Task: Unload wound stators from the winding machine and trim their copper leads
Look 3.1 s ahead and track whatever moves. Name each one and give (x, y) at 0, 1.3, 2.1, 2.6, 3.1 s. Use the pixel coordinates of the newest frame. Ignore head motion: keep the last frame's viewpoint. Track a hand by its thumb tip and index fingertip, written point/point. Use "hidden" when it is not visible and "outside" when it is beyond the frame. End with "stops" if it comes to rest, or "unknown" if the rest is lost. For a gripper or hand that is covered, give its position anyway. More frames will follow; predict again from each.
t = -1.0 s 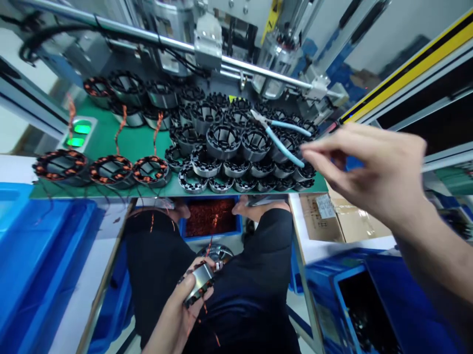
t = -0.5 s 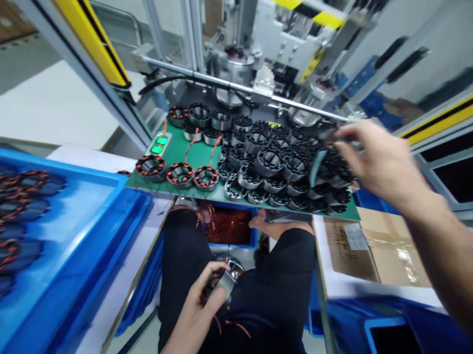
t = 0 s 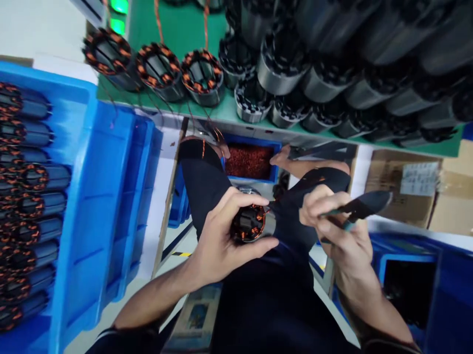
blue-handled wire cutters: (353, 211) (282, 227) (279, 225) (255, 182) (254, 162)
copper-wound stator: (248, 222) (244, 197) (244, 201) (236, 174) (231, 176)
left hand: (279, 243)/(267, 203) (249, 206)/(249, 198) (257, 212)/(241, 210) (243, 174)/(232, 175) (236, 178)/(229, 174)
right hand: (325, 222)/(308, 211) (281, 238)/(266, 210) (275, 234)/(260, 212) (250, 184)/(247, 190) (245, 166)/(242, 172)

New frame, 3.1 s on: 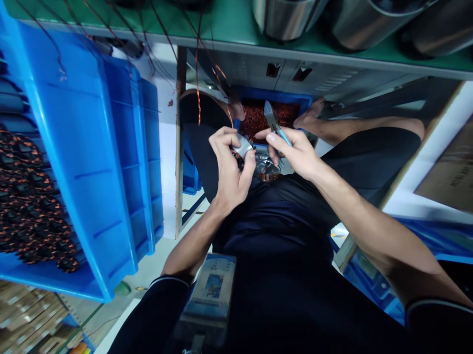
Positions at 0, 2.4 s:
blue-handled wire cutters: (276, 128) (317, 225)
right hand: (263, 136)/(258, 142) (302, 218)/(287, 204)

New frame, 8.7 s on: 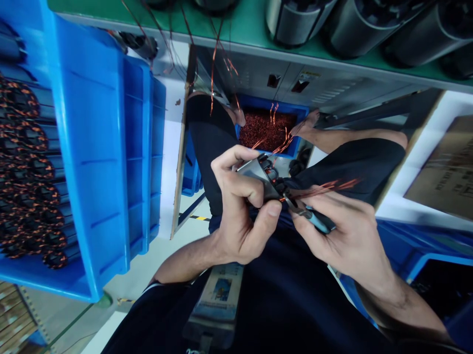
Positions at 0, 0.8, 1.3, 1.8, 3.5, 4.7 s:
blue-handled wire cutters: (307, 212) (271, 143) (280, 134) (322, 206) (307, 196) (299, 173)
copper-wound stator: (260, 181) (253, 141) (261, 148) hidden hidden (263, 172)
left hand: (277, 205)/(260, 202) (257, 136)/(256, 137) (267, 149)/(262, 140) unknown
right hand: (293, 210)/(282, 206) (261, 153)/(263, 152) (268, 141)/(270, 149) (291, 214)/(293, 207) (299, 195)/(277, 169) (297, 177)/(281, 145)

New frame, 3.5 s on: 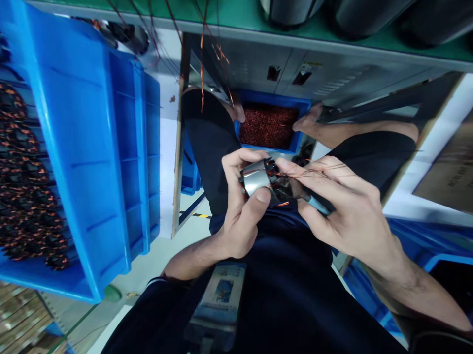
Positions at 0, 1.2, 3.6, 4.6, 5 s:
blue-handled wire cutters: (309, 198) (300, 172) (278, 197) hidden hidden
copper-wound stator: hidden (260, 172) outside hidden hidden
copper-wound stator: outside outside outside (265, 198) (282, 199)
right hand: (300, 195)/(276, 169) (298, 175)/(280, 142) (274, 198)/(259, 184) (309, 198)/(316, 158) (323, 190)/(321, 191)

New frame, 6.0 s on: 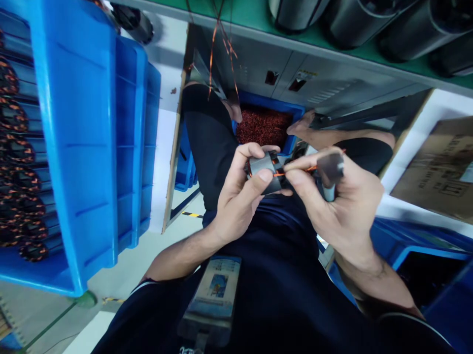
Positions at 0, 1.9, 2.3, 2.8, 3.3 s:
blue-handled wire cutters: (329, 174) (298, 198) (298, 192) (267, 139) (276, 134)
copper-wound stator: (266, 172) hidden (257, 167) (248, 131) (251, 153)
right hand: (286, 173)/(293, 169) (284, 204)/(278, 193) (278, 194)/(279, 192) (262, 125)/(261, 146) (263, 152)/(261, 152)

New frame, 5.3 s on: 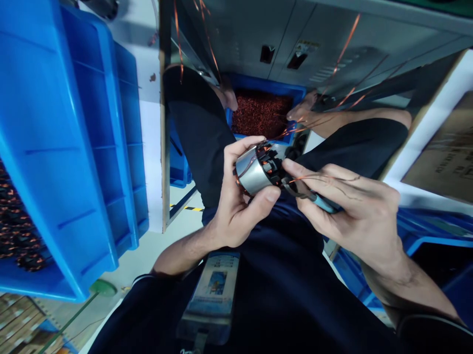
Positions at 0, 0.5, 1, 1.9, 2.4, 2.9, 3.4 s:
blue-handled wire cutters: (312, 196) (305, 188) (307, 192) (292, 144) (308, 165) (306, 171) (284, 162)
copper-wound stator: (258, 168) (258, 174) (256, 158) (254, 140) (265, 159) (271, 168) (259, 163)
left hand: (274, 197)/(261, 141) (255, 178)/(265, 147) unknown
right hand: (298, 196)/(284, 169) (299, 189)/(279, 152) (297, 189)/(278, 161) (289, 151)/(274, 123) (301, 166)/(280, 120) (302, 173)/(281, 127) (285, 165)/(262, 134)

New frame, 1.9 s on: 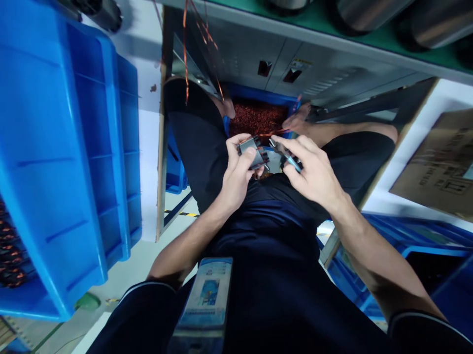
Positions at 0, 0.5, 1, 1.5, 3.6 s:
blue-handled wire cutters: (288, 157) (305, 183) (302, 187) (282, 176) hidden
copper-wound stator: (253, 153) (264, 177) (271, 186) (258, 179) outside
left hand: (257, 143)/(248, 140) (270, 189)/(265, 159) (270, 167)/(267, 173) (259, 158)/(253, 165) outside
right hand: (286, 164)/(272, 137) (298, 181)/(279, 141) (299, 188)/(280, 147) (283, 179)/(261, 150) unknown

